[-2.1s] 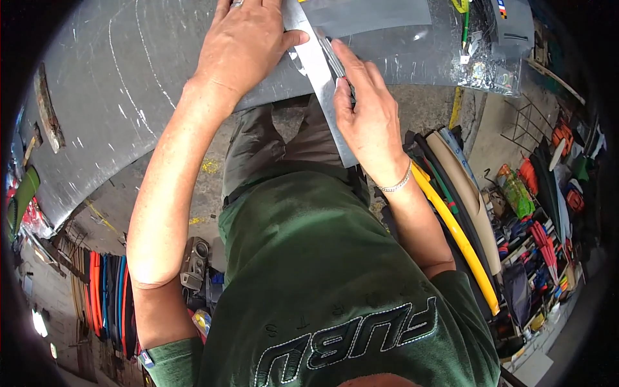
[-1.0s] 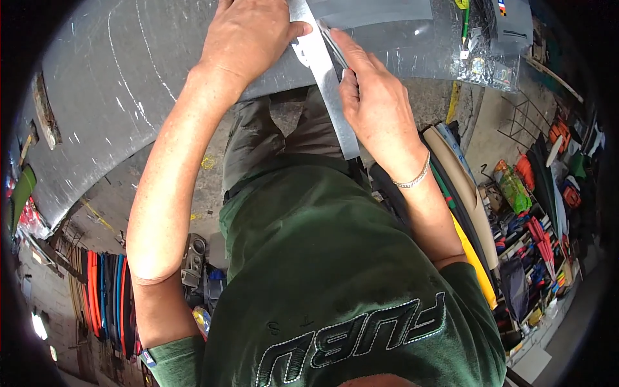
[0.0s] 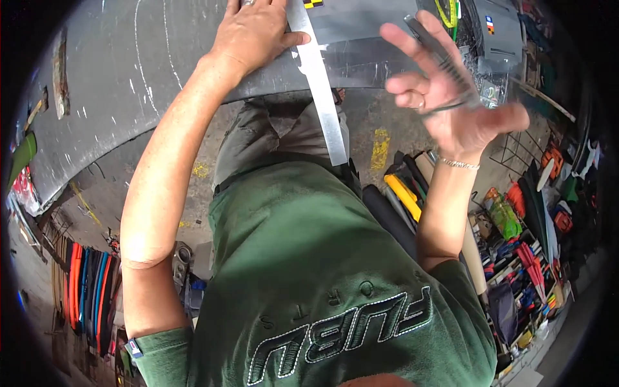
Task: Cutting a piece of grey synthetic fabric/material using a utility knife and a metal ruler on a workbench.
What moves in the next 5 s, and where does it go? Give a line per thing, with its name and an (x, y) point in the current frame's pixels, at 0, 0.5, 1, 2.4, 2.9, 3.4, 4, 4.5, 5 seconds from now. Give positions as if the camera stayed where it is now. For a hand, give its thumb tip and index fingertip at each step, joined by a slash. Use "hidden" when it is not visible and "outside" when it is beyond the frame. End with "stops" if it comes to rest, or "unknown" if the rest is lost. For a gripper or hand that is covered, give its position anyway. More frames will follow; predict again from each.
long metal ruler: (305, 41) (305, 41) (305, 41) (305, 41) (305, 41) (305, 41) (305, 41) (297, 25) (337, 20)
utility knife with red end: (440, 56) (356, 7) (321, 19) (317, 24) (313, 25) outside (387, 124) (343, 116) (377, 148)
grey fabric panel with flag patch: (343, 15) (343, 15) (343, 15) (343, 15) (343, 15) (343, 15) outside outside hidden
right hand: (481, 54)/(422, 17) outside outside outside outside outside (376, 139)/(388, 119) (329, 117)/(338, 106) (368, 140)/(378, 140)

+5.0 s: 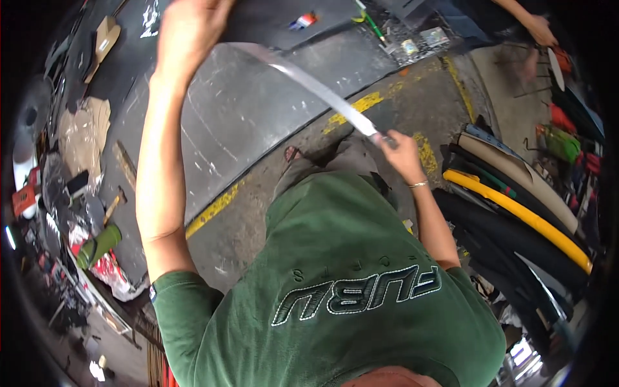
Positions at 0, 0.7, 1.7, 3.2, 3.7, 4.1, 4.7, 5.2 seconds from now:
long metal ruler: (295, 75) (361, 42) (281, 92) stops
utility knife with red end: (389, 141) (406, 134) (322, 142) (315, 141) stops
grey fabric panel with flag patch: (276, 19) (289, 80) (308, 76) stops
left hand: outside (269, 104)/(248, 87) (277, 93)/(248, 59) (277, 96)/(250, 61) unknown
right hand: (377, 139)/(387, 135) (393, 120)/(394, 130) (315, 147)/(321, 126) (312, 145)/(313, 117) stops

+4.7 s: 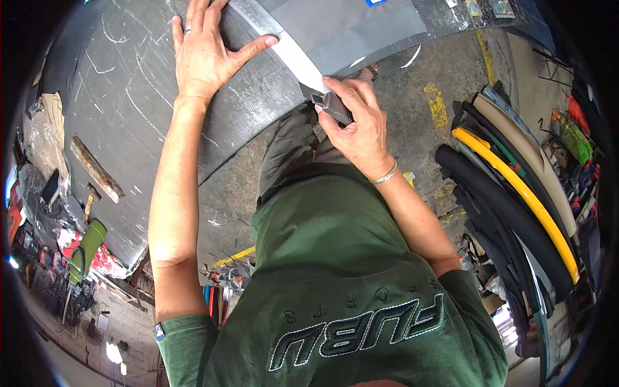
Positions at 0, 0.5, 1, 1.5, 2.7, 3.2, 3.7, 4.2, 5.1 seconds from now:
long metal ruler: (283, 43) (276, 37) (275, 37) (275, 37) (283, 43) (278, 39) (270, 36) (279, 36) (283, 43)

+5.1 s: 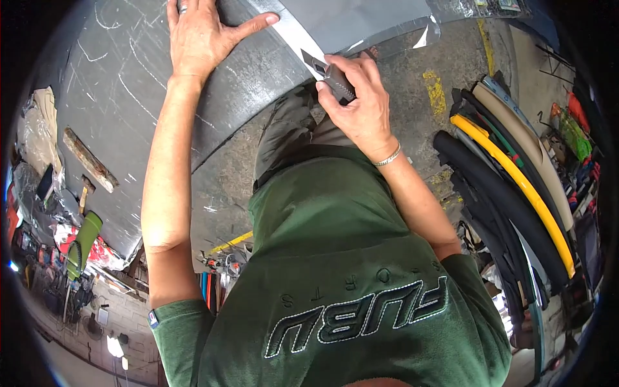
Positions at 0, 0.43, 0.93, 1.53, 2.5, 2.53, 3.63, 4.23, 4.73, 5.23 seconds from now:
utility knife with red end: (335, 80) (336, 80) (337, 85) (373, 72) (336, 22) (328, 19) (287, 1) (284, 1) (285, 2) outside
right hand: (326, 87)/(335, 60) (327, 88)/(335, 59) (331, 89)/(337, 61) (368, 72)/(377, 50) (352, 43)/outside (343, 39)/outside (310, 16)/outside (306, 13)/outside (309, 15)/outside outside

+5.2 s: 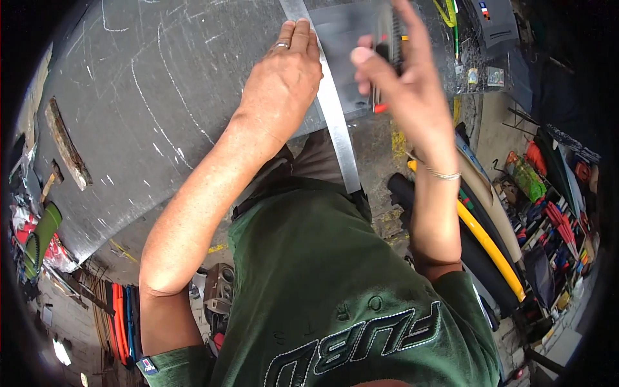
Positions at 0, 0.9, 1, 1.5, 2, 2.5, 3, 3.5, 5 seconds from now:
long metal ruler: (324, 72) (324, 72) (324, 72) (324, 72) (324, 72) (324, 72) (324, 72) (324, 72) (188, 45)
utility knife with red end: (384, 56) (332, 8) (327, 4) (311, 14) (314, 16) (315, 17) hidden hidden (433, 49)
grey fabric panel with flag patch: (356, 60) (356, 60) (356, 60) (356, 60) (356, 60) (356, 60) (356, 60) (356, 60) (302, 58)
left hand: (309, 69)/(304, 31) (312, 70)/(303, 32) (312, 69)/(305, 32) (313, 68)/(307, 31) (315, 70)/(306, 33) (316, 75)/(307, 32) (318, 74)/(309, 34) (321, 73)/(306, 30) (220, 48)/(187, 38)

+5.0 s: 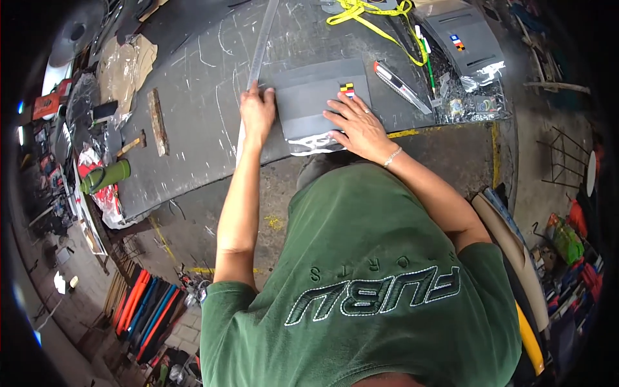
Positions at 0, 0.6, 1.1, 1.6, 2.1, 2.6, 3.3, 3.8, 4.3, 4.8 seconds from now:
utility knife with red end: (400, 87) (400, 87) (400, 87) (400, 87) (400, 87) (400, 87) (407, 69) (388, 119) (339, 102) (318, 88)
grey fabric panel with flag patch: (320, 103) (315, 104) (324, 107) (345, 98) (327, 87) (324, 87) (328, 101) (340, 88) (355, 99) (348, 96)
thin grey fabric strip: hidden hidden (322, 71) (404, 50) (453, 31) (423, 40) hidden hidden hidden hidden
left hand: (273, 92)/(255, 81) (295, 71)/(297, 69) (292, 75)/(297, 73) (293, 78)/(293, 78) (284, 84)/(281, 79) (280, 94)/(275, 89) (284, 82)/(278, 81) (301, 59)/(306, 57) (313, 75)/(298, 67) (310, 78)/(298, 67)
right hand: (336, 132)/(330, 111) (321, 78)/(317, 65) (327, 71)/(330, 67) (414, 34)/(418, 34) (462, 27)/(465, 27) (418, 60)/(430, 49) (427, 91)/(431, 77) (397, 98)/(399, 86) (338, 108)/(347, 91) (327, 98)/(339, 98)

